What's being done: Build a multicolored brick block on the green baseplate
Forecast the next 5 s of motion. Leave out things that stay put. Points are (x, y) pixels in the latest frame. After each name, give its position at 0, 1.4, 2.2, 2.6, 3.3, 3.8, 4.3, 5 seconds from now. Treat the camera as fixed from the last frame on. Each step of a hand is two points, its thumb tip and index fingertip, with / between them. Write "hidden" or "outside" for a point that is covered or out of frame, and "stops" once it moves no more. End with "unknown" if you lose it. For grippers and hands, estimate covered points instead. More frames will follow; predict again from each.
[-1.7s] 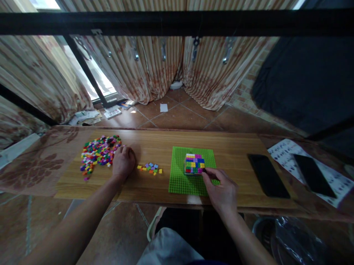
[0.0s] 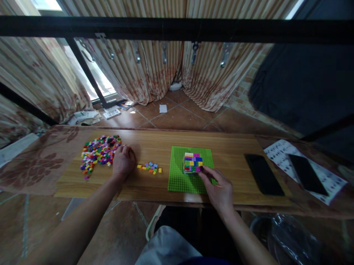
small yellow brick: (154, 172) hidden (181, 183) (163, 179) (157, 177) (153, 176) stops
right hand: (202, 174)/(202, 167) (159, 173)/(159, 174) (181, 186)/(178, 180) (163, 180)/(160, 177) (155, 174)/(152, 173) (158, 174)/(155, 173) (156, 173)/(154, 172) (160, 179)/(158, 179)

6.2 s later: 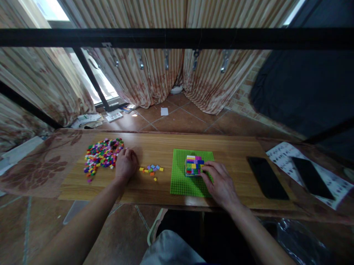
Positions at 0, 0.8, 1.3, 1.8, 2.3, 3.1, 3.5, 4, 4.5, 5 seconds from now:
orange brick: (152, 174) (152, 174) (152, 174) (152, 174) (152, 174) (152, 174) (159, 176) (169, 179) (200, 173) (197, 168)
right hand: (202, 173)/(201, 171) (203, 174)/(199, 170) (203, 176)/(198, 171) (217, 169)/(217, 164) (204, 169)/(206, 165) (153, 180)/(152, 177) (151, 175)/(150, 176) (172, 185)/(166, 181) (201, 176)/(201, 175) (198, 170)/(195, 170)

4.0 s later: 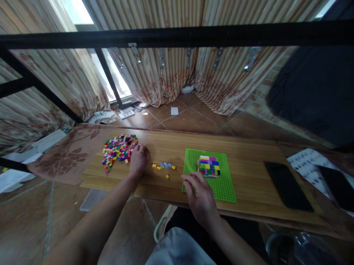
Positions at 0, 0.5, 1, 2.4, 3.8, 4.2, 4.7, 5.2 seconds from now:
orange brick: (183, 177) (215, 173) (211, 168) (212, 167) (213, 171) (213, 171) (213, 171) hidden
golden yellow brick: (174, 167) (174, 167) (174, 167) (174, 167) (174, 167) (173, 167) (175, 172) (216, 177)
right hand: (186, 182)/(180, 178) (217, 177)/(216, 175) (213, 170)/(209, 170) (213, 166)/(216, 160) (178, 172)/(174, 172) (173, 168)/(171, 170) (175, 173)/(172, 176) (219, 180)/(215, 178)

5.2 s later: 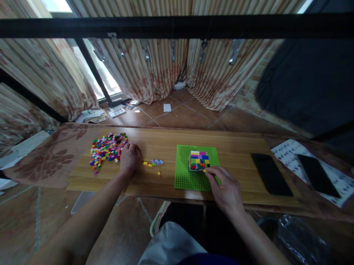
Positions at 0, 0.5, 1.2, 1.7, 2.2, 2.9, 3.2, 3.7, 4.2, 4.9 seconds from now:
lavender brick: (161, 162) (161, 162) (161, 162) (161, 162) (161, 162) (161, 162) (161, 162) (162, 163) (166, 172) (205, 169)
right hand: (208, 174)/(204, 172) (204, 168)/(200, 167) (205, 168)/(201, 167) (209, 170)/(204, 164) (208, 157)/(209, 149) (204, 160)/(208, 150) (177, 173)/(171, 166) (162, 164)/(159, 164) (166, 173)/(163, 175) (207, 171)/(204, 168)

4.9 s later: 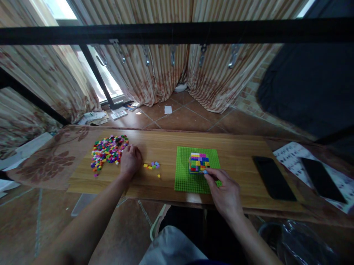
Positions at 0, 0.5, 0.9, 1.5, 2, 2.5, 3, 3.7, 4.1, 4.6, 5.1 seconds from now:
lavender brick: (205, 172) (198, 163) (198, 163) (200, 164) (200, 164) (200, 164) (200, 164) (200, 164) (200, 164) hidden hidden
lavender brick: (157, 164) (157, 164) (157, 164) (157, 164) (157, 164) (157, 164) (157, 164) (158, 165) (162, 171) (198, 167) (198, 167)
right hand: (207, 174)/(204, 171) (199, 167)/(194, 166) (198, 167)/(194, 167) (208, 166)/(207, 158) (200, 163)/(208, 154) (203, 162)/(210, 155) (177, 181)/(173, 174) (158, 169)/(155, 171) (161, 171)/(160, 174) (199, 172)/(196, 171) (199, 170)/(195, 169)

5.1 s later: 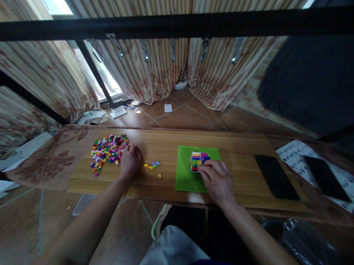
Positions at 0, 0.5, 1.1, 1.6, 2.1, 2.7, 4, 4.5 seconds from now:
lavender brick: (199, 166) (203, 164) hidden hidden hidden (211, 179) stops
yellow-orange brick: (146, 165) (146, 165) (146, 165) (146, 165) (146, 165) hidden (194, 162) (198, 162)
left hand: (138, 152)/(140, 151) (138, 151)/(140, 151) (138, 151)/(140, 151) (136, 152)/(140, 151) (136, 168)/(144, 159) (147, 167)/(149, 165) (197, 164)/(199, 165) (201, 165)/(201, 167)
right hand: (200, 170)/(197, 169) (205, 169)/(201, 167) (206, 141)/(207, 135) (195, 144)/(199, 141) (231, 150)/(224, 149) (238, 165)/(233, 163) stops

